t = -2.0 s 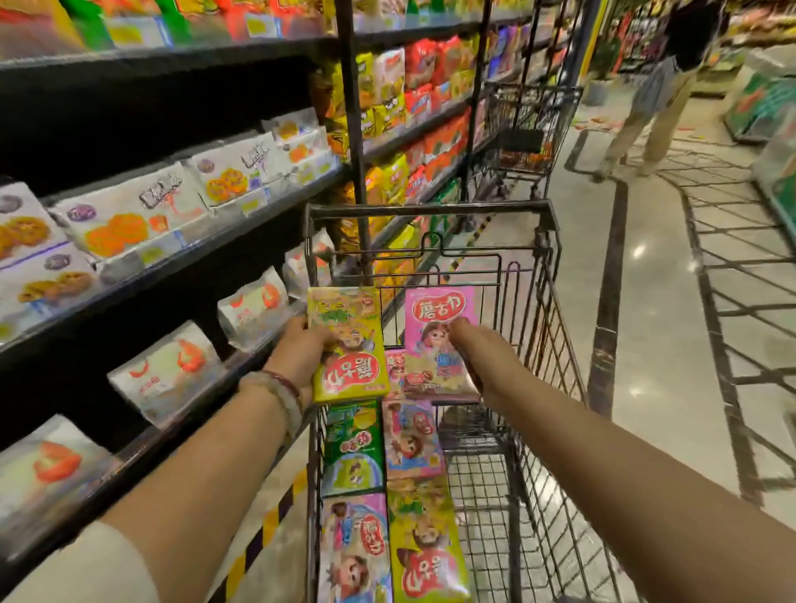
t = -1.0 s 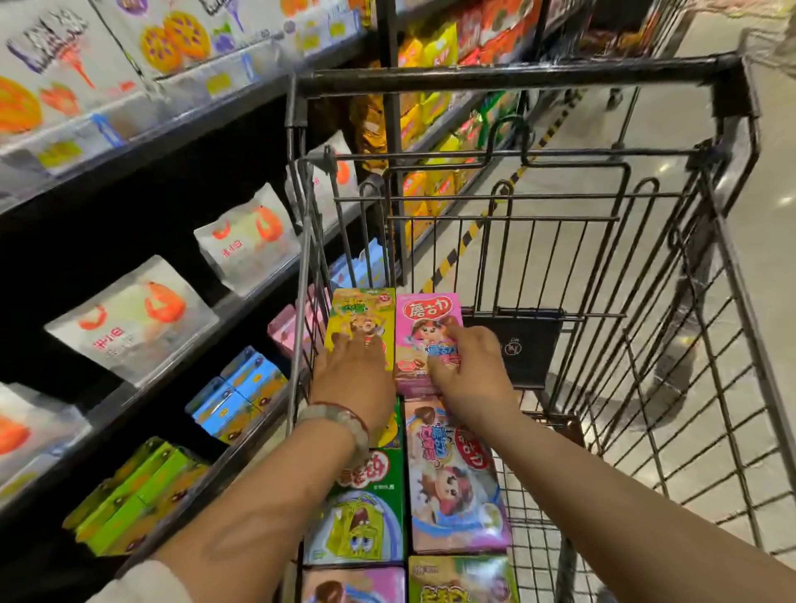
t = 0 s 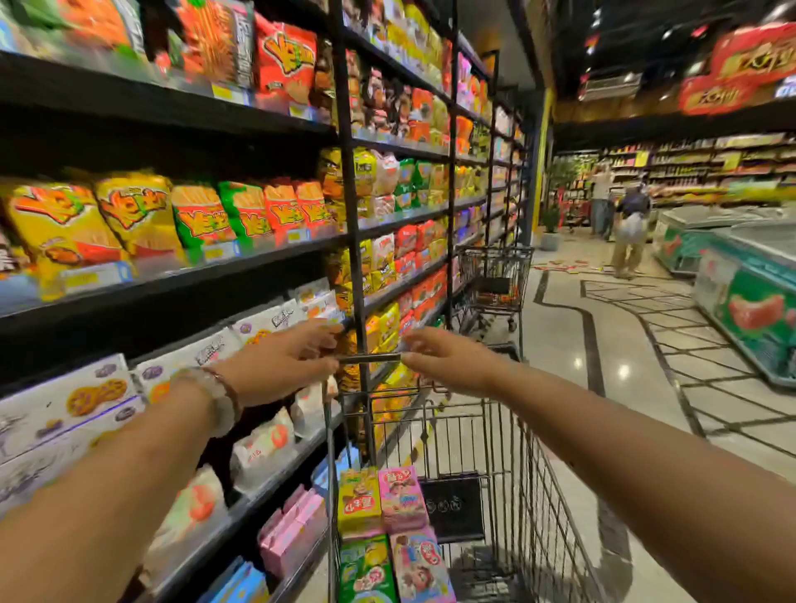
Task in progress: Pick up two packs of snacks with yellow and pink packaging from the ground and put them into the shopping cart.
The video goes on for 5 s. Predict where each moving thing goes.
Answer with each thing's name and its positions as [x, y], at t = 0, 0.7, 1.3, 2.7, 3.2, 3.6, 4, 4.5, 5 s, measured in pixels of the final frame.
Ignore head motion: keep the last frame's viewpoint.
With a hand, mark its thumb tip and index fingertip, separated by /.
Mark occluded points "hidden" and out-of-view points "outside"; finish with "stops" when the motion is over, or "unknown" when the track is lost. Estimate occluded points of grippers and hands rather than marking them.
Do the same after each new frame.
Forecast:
right hand: [399, 352]/[399, 332] outside/[356, 498] unknown

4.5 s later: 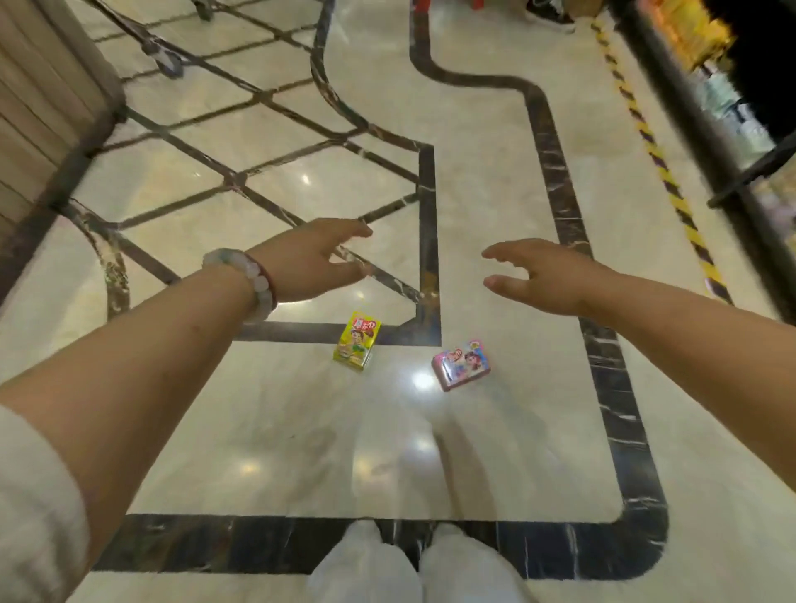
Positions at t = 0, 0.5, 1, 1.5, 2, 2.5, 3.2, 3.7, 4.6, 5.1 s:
yellow snack box: [357, 341] [358, 336] [357, 367] [367, 376] [361, 214] hidden hidden hidden hidden hidden
pink and blue snack box: [460, 364] [456, 363] [453, 390] [445, 391] [477, 224] hidden hidden hidden hidden hidden
left hand: [363, 259]/[368, 220] [366, 355]/[365, 334] [359, 359]/[349, 353] [376, 371]/[355, 362] [375, 215]/[357, 199] unknown
right hand: [486, 274]/[484, 242] [450, 372]/[445, 352] [435, 372]/[454, 361] [423, 372]/[442, 362] [456, 196]/[480, 188] unknown

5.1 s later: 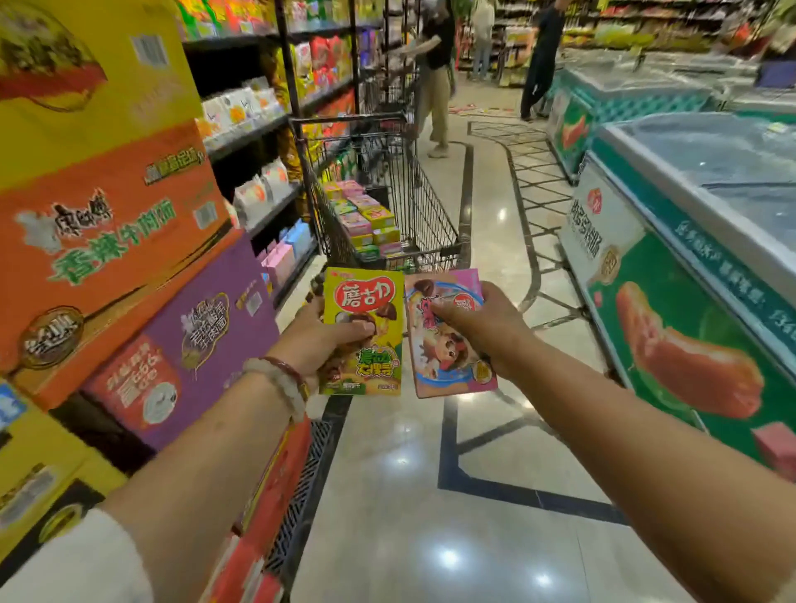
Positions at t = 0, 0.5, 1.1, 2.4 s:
yellow snack box: [362, 331] [371, 236] [348, 185] [336, 195]
pink and blue snack box: [450, 332] [427, 228] [383, 184] [359, 199]
left hand: [372, 325]/[360, 302] [382, 224]/[369, 226] [350, 182]/[349, 179] [347, 196]/[341, 199]
right hand: [430, 301]/[447, 289] [410, 203]/[417, 209] [372, 170]/[377, 175] [352, 187]/[360, 192]

